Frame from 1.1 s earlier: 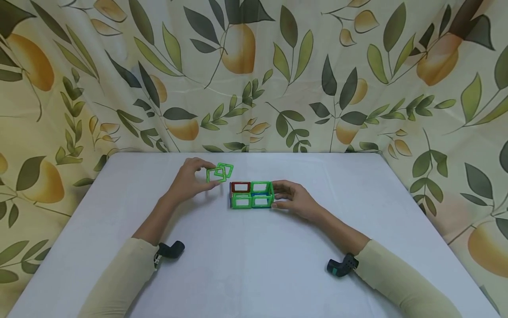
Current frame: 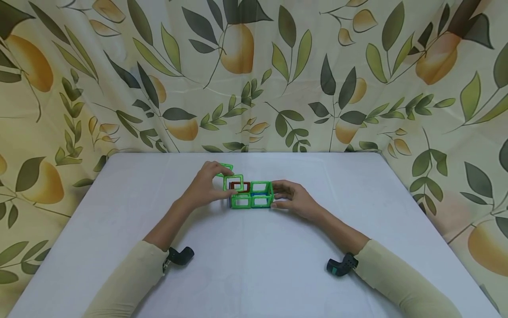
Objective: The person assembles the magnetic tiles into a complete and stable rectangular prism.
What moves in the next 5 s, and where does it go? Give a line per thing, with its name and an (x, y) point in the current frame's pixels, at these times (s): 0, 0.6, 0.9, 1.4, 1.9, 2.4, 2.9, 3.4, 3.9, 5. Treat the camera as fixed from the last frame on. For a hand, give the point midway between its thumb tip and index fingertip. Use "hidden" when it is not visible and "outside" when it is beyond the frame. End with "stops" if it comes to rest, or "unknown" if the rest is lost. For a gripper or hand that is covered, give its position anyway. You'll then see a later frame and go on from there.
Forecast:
left hand: (244, 184) (249, 188) (250, 188) (250, 190) (250, 190) (247, 176) (239, 170) (233, 169) (229, 168) (233, 170)

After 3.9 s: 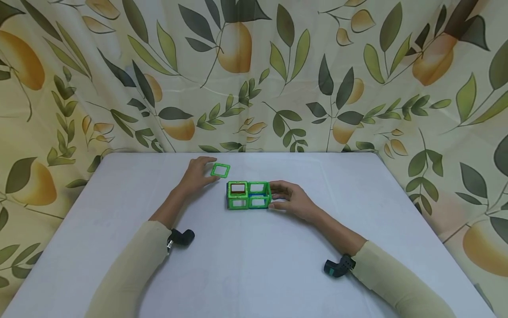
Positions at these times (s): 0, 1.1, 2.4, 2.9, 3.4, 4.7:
green square magnetic tile: (220, 170) (220, 172) (226, 168) (233, 168) (244, 172) (259, 186)
left hand: (226, 168) (230, 170) (237, 168) (243, 169) (255, 172) (270, 186)

